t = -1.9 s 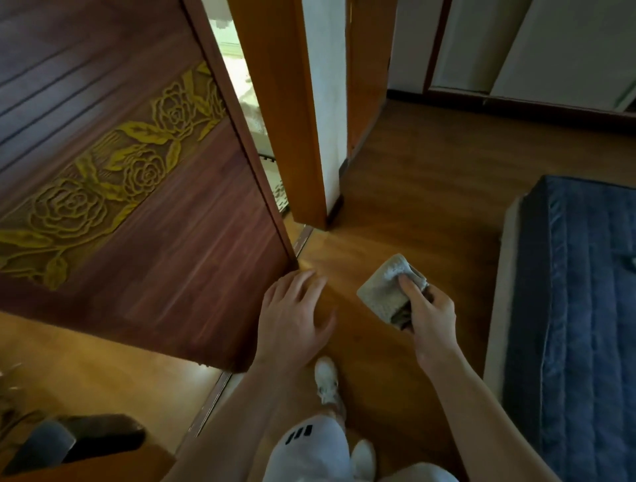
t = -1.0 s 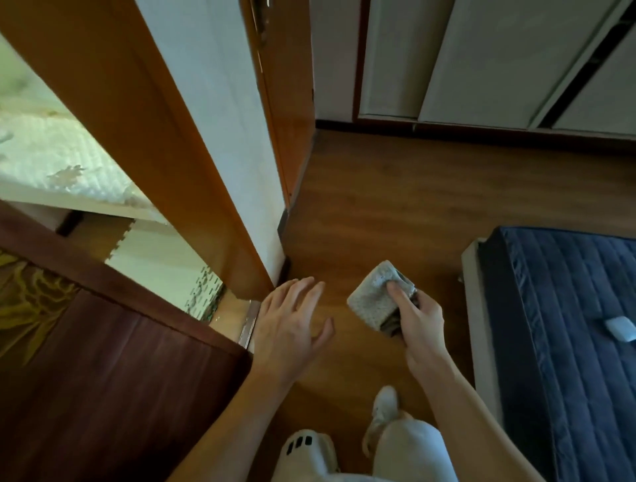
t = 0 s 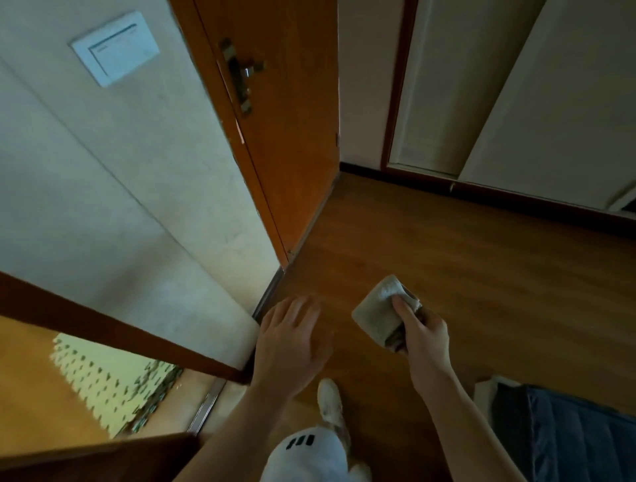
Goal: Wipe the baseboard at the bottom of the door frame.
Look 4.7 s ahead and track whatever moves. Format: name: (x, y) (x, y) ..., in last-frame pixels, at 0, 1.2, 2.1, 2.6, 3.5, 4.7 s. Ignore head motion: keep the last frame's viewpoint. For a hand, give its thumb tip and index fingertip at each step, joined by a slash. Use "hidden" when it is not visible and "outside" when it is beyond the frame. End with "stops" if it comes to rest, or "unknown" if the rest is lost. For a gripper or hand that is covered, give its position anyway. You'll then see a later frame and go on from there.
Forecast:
folded gray cleaning cloth: (385, 313) (285, 175) (281, 284) (273, 342) (267, 368) (255, 371)
left hand: (328, 331)/(317, 307) (277, 218)/(255, 204) (299, 311)/(280, 327) (299, 360)/(285, 370) (299, 377)/(286, 384) (300, 378)/(288, 385)
right hand: (395, 299)/(391, 310) (281, 164)/(281, 172) (272, 278)/(271, 279) (270, 341)/(268, 340) (265, 367)/(263, 364) (253, 370)/(255, 367)

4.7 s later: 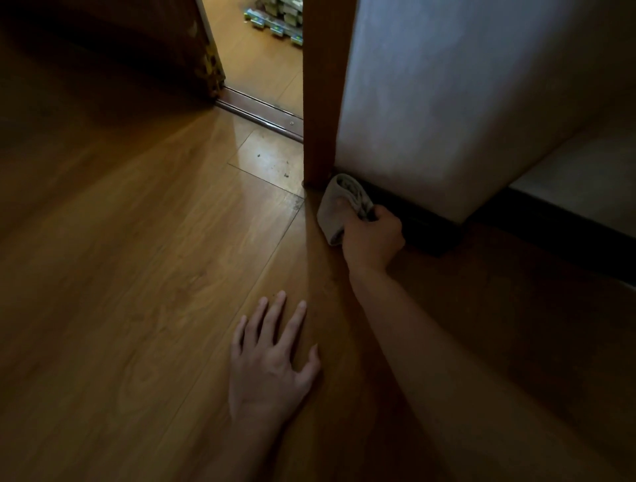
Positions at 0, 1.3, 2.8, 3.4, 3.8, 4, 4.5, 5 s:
folded gray cleaning cloth: (341, 207) (341, 210) (429, 255) (397, 238) (431, 254) (442, 261) (496, 227) (484, 225)
left hand: (314, 350)/(299, 308) (310, 348)/(297, 307) (310, 348)/(297, 308) (315, 353)/(301, 311) (324, 356)/(308, 312) (373, 370)/(358, 324) (405, 362)/(395, 316) (406, 362)/(395, 313)
right hand: (343, 196)/(353, 207) (346, 203)/(355, 217) (430, 251)/(448, 256) (406, 240)/(415, 239) (435, 258)/(449, 259) (445, 263)/(460, 263) (507, 225)/(524, 212) (490, 227)/(500, 214)

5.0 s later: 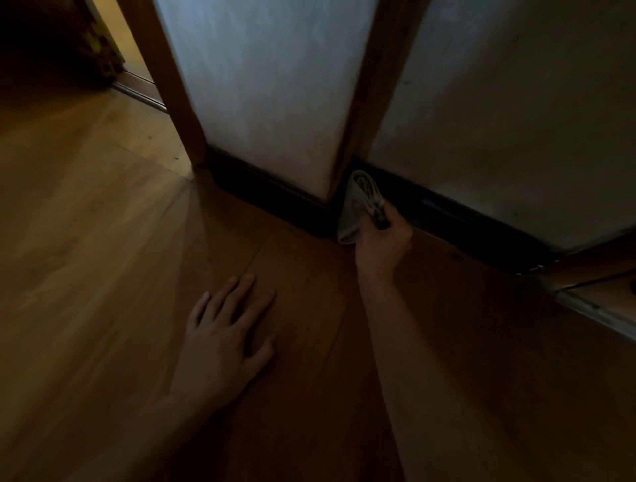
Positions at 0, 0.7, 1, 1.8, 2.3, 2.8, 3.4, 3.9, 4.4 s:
folded gray cleaning cloth: (359, 205) (354, 213) (348, 232) (391, 212) (379, 206) (377, 205) (407, 219) (442, 237) (381, 207)
left hand: (272, 340)/(269, 293) (271, 342)/(270, 294) (271, 342)/(269, 296) (306, 335)/(299, 291) (315, 332)/(306, 286) (323, 332)/(316, 276) (338, 337)/(327, 293) (345, 336)/(338, 293) (345, 336)/(337, 293)
right hand: (362, 206)/(374, 195) (352, 210)/(358, 203) (349, 231)/(357, 217) (397, 206)/(412, 209) (382, 203)/(392, 210) (380, 200)/(391, 205) (411, 216)/(423, 223) (451, 233)/(461, 239) (380, 202)/(393, 209)

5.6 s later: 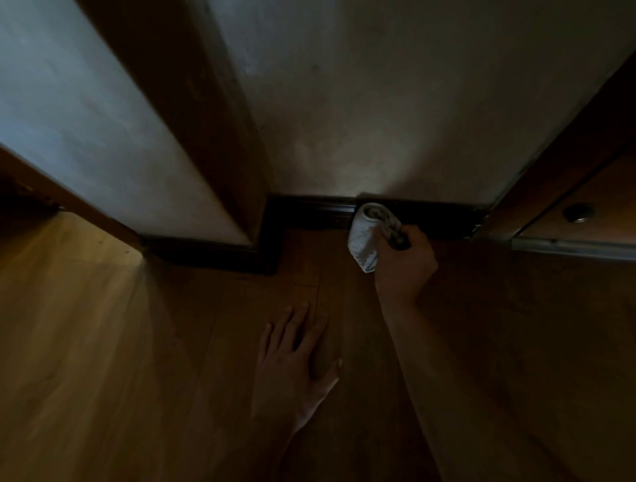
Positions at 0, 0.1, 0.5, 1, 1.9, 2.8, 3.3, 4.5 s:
folded gray cleaning cloth: (372, 236) (376, 236) (398, 235) (445, 236) (438, 240) (390, 237) (473, 242) (487, 215)
left hand: (340, 358)/(325, 314) (340, 359)/(325, 316) (341, 365)/(324, 318) (342, 363)/(324, 317) (341, 365)/(324, 318) (340, 361)/(324, 317) (341, 362)/(323, 315) (376, 328)/(373, 278)
right hand: (375, 229)/(389, 232) (379, 230)/(393, 232) (406, 233)/(418, 232) (454, 226)/(470, 231) (447, 235)/(459, 242) (400, 233)/(406, 238) (488, 238)/(504, 239) (507, 196)/(519, 212)

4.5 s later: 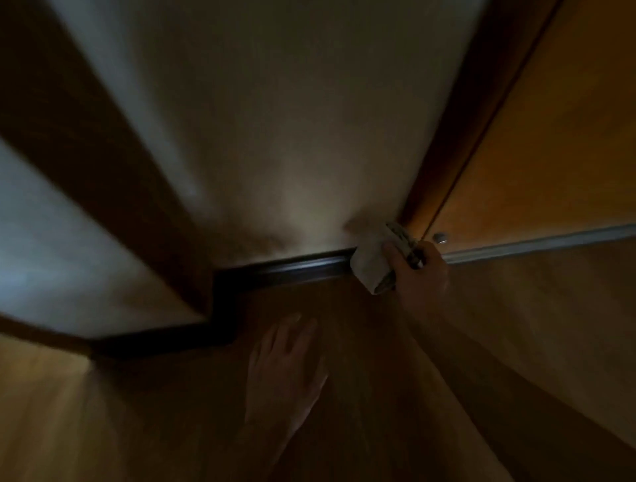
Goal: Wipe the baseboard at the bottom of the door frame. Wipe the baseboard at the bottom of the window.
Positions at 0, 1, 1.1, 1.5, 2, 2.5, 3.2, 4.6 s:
folded gray cleaning cloth: (381, 258) outside outside outside outside outside outside outside
left hand: (327, 363)/(317, 323) (529, 146)/(567, 96) (530, 149)/(572, 101) (622, 150)/outside outside outside outside outside
right hand: (389, 244)/(399, 252) outside outside outside outside outside outside outside

